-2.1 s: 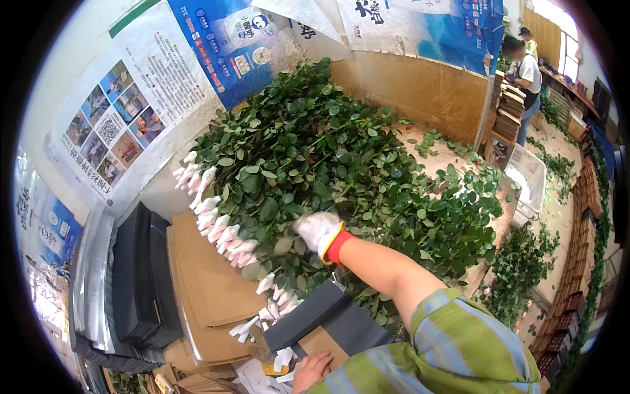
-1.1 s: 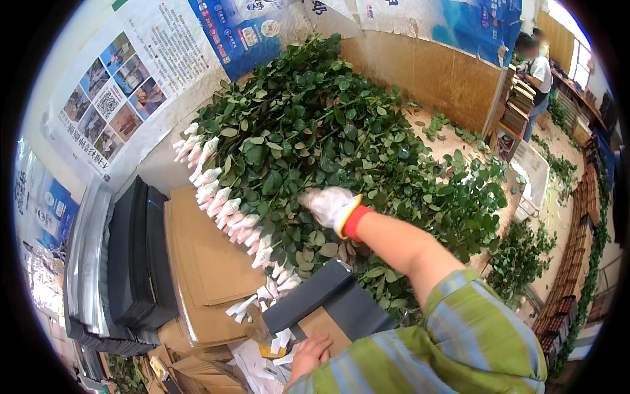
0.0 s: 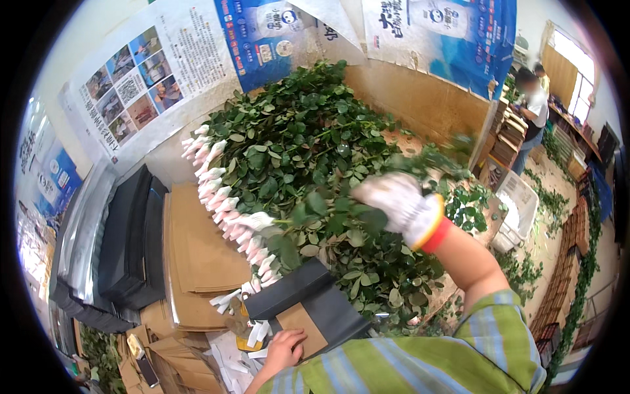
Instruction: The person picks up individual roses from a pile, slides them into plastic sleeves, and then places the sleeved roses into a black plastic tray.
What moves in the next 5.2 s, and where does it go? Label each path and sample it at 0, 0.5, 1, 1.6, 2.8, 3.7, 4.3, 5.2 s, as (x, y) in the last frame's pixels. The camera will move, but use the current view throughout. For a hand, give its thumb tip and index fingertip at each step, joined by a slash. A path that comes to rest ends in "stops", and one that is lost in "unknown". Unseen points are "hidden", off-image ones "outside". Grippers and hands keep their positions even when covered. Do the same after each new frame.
pink rose with leafy stem: (330, 209) (351, 325) (318, 345) (323, 344) (329, 339) hidden hidden hidden
small bunch of pink roses: hidden hidden hidden hidden (252, 250) (315, 310) (333, 312) (314, 316)
bunch of white net sleeves: hidden hidden hidden hidden (203, 298) (274, 336) (206, 379) hidden
white net sleeve: (254, 222) (291, 342) (261, 354) hidden hidden hidden hidden hidden
left hand: (300, 346)/(305, 337) (296, 341)/(300, 331) (287, 348)/(301, 344) (321, 358)/(323, 349) (298, 354)/(293, 336) (251, 334)/(260, 330) (193, 374)/(204, 372) (318, 359)/(320, 346)
right hand: (372, 214)/(355, 202) (361, 293)/(349, 285) (326, 343)/(325, 337) (327, 330)/(320, 327) (273, 235)/(260, 226) (353, 276)/(331, 269) (375, 274)/(355, 264) (321, 332)/(322, 326)

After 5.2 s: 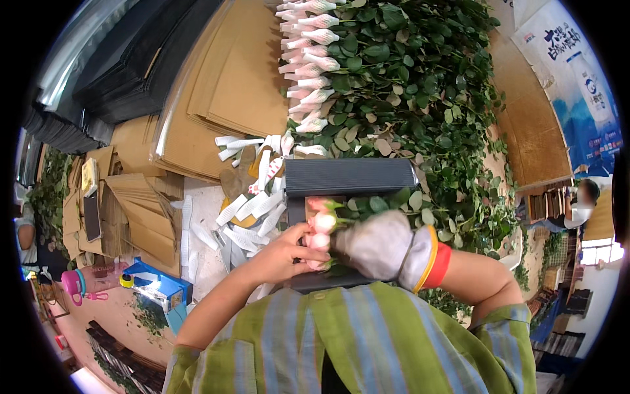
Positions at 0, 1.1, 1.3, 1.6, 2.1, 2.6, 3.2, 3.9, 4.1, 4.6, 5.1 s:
small bunch of pink roses: (345, 222) (334, 244) (336, 251) (337, 252) (313, 256) (352, 239) (356, 236) (363, 236) (365, 237) (368, 237) (345, 246)
pink rose with leafy stem: hidden hidden hidden hidden hidden hidden hidden hidden (346, 107) (481, 103) (345, 214)
rose with white net sleeve: hidden hidden hidden hidden hidden (337, 82) (374, 60) outside hidden hidden hidden
white net sleeve: hidden hidden hidden hidden hidden hidden hidden hidden (322, 108) (469, 84) (324, 217)
left hand: (314, 272)/(327, 259) (315, 262)/(324, 244) (315, 256)/(322, 235) (311, 251)/(317, 232) (304, 250)/(308, 241) (304, 246)/(302, 217) (302, 243)/(298, 212) (308, 242)/(309, 214) (306, 244)/(307, 216) (305, 239)/(305, 208) (316, 219)/(320, 207)
right hand: (348, 248)/(353, 241) (343, 224)/(347, 215) (331, 220)/(333, 215) (338, 229)/(336, 217) (349, 227)/(340, 219) (346, 84)/(348, 86) (377, 62)/(373, 47) outside (377, 98)/(372, 88) (484, 104)/(484, 83) (365, 220)/(363, 216)

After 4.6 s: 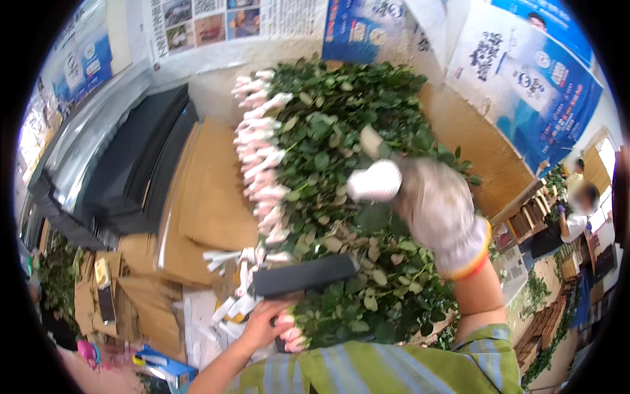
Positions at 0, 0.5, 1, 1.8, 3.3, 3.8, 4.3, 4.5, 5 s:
small bunch of pink roses: (345, 317) (323, 328) (322, 329) (324, 329) (340, 316) (338, 297) hidden hidden hidden
pink rose with leafy stem: (399, 187) (318, 303) (309, 293) (306, 294) (327, 293) (327, 293) hidden hidden hidden
black corrugated wrapping sheet: (305, 280) (305, 280) (305, 280) (305, 280) (305, 280) (320, 334) (318, 298) (337, 303) (339, 325)
white net sleeve: (374, 182) (300, 307) hidden hidden hidden hidden hidden hidden hidden
left hand: (290, 327)/(286, 302) (294, 309)/(298, 300) (299, 326)/(297, 306) (301, 326)/(299, 306) (303, 337)/(298, 316) (302, 332)/(298, 312) (284, 293)/(279, 291) (296, 295)/(292, 296) (295, 293)/(292, 294)
right hand: (390, 193)/(388, 175) (333, 304)/(330, 301) (323, 302)/(321, 295) (320, 299)/(303, 293) (399, 335)/(406, 329) (374, 368)/(351, 349) (314, 331)/(293, 307) (260, 324)/(243, 318) (227, 336)/(204, 320)

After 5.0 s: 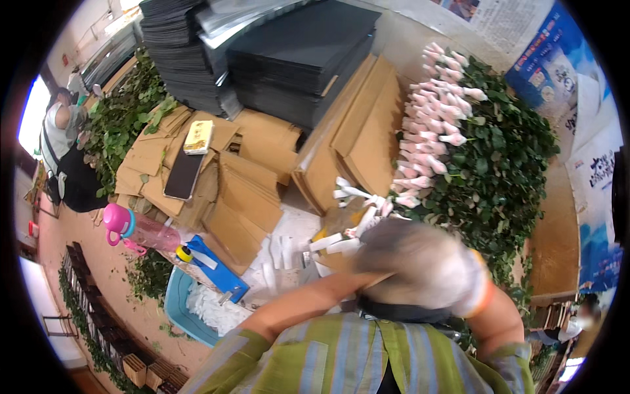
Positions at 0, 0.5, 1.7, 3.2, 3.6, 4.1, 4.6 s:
black corrugated wrapping sheet: (406, 307) (409, 282) (423, 272) stops
small brown cardboard piece: (374, 284) (465, 363) (405, 290) (404, 281) stops
large bunch of sleeved roses: hidden hidden hidden hidden hidden (491, 163) (497, 146)
left hand: (397, 260)/(390, 258) (389, 246)/(377, 243) (369, 274)/(357, 266) (355, 286)/(366, 281) (340, 282)/(352, 279) (348, 299)/(358, 296) (334, 278)/(335, 279)
right hand: (382, 285)/(367, 258) (497, 347)/(486, 297) (407, 280)/(400, 274) (508, 146)/(508, 140) (511, 144)/(508, 136) (493, 182)/(501, 170) (508, 146)/(506, 145)

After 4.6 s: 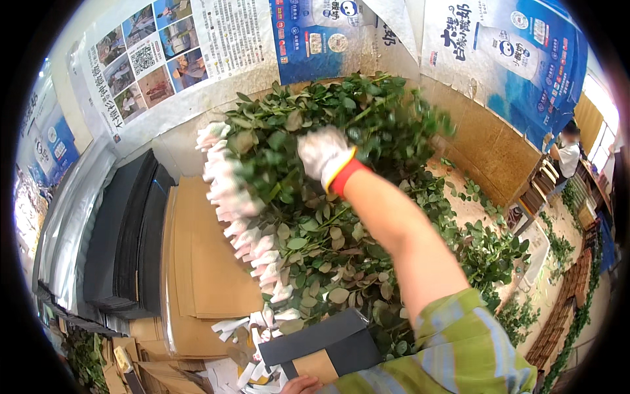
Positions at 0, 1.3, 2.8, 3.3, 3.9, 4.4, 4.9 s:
bunch of three pink roses: hidden hidden (367, 166) (280, 238) (543, 56) (580, 124) (341, 251)
left hand: (303, 377)/(308, 373) (321, 387)/(320, 379) (229, 252)/(232, 245) (228, 238)/(232, 225) (327, 304)/(316, 285) (284, 255)/(282, 255) (270, 285)/(275, 268)
right hand: (314, 155)/(314, 155) (330, 238)/(323, 218) (342, 179)/(330, 160) (280, 235)/(259, 218) unknown

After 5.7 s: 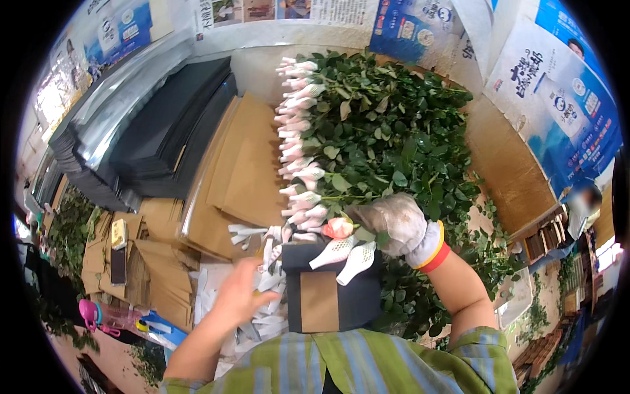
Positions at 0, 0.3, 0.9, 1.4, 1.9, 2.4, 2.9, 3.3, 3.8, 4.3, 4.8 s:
bunch of three pink roses: (369, 229) (361, 242) (346, 226) (473, 124) (603, 174) (344, 301) (342, 299) (343, 295) (326, 317) (351, 309) (356, 314)
white net sleeve: (333, 252) (332, 275) hidden hidden hidden hidden hidden hidden hidden hidden hidden
white net sleeve: (356, 262) (359, 281) (334, 253) hidden hidden hidden hidden hidden hidden hidden hidden
left hand: (275, 287)/(268, 267) (308, 302)/(306, 296) (272, 309)/(272, 295) (318, 324)/(313, 317) (305, 325)/(312, 321) (296, 322)/(318, 315) (313, 332)/(321, 320) (312, 335)/(320, 322) (309, 332)/(318, 310) (309, 322)/(312, 312) (308, 321)/(310, 298)
right hand: (379, 239)/(352, 209) (355, 248)/(336, 223) (347, 228)/(326, 207) (484, 92)/(470, 77) (592, 165)/(600, 144) (368, 314)/(361, 292) (345, 323)/(347, 317) (335, 319)/(339, 310) (324, 305)/(330, 297) (380, 283)/(384, 269) (394, 202)/(398, 189)

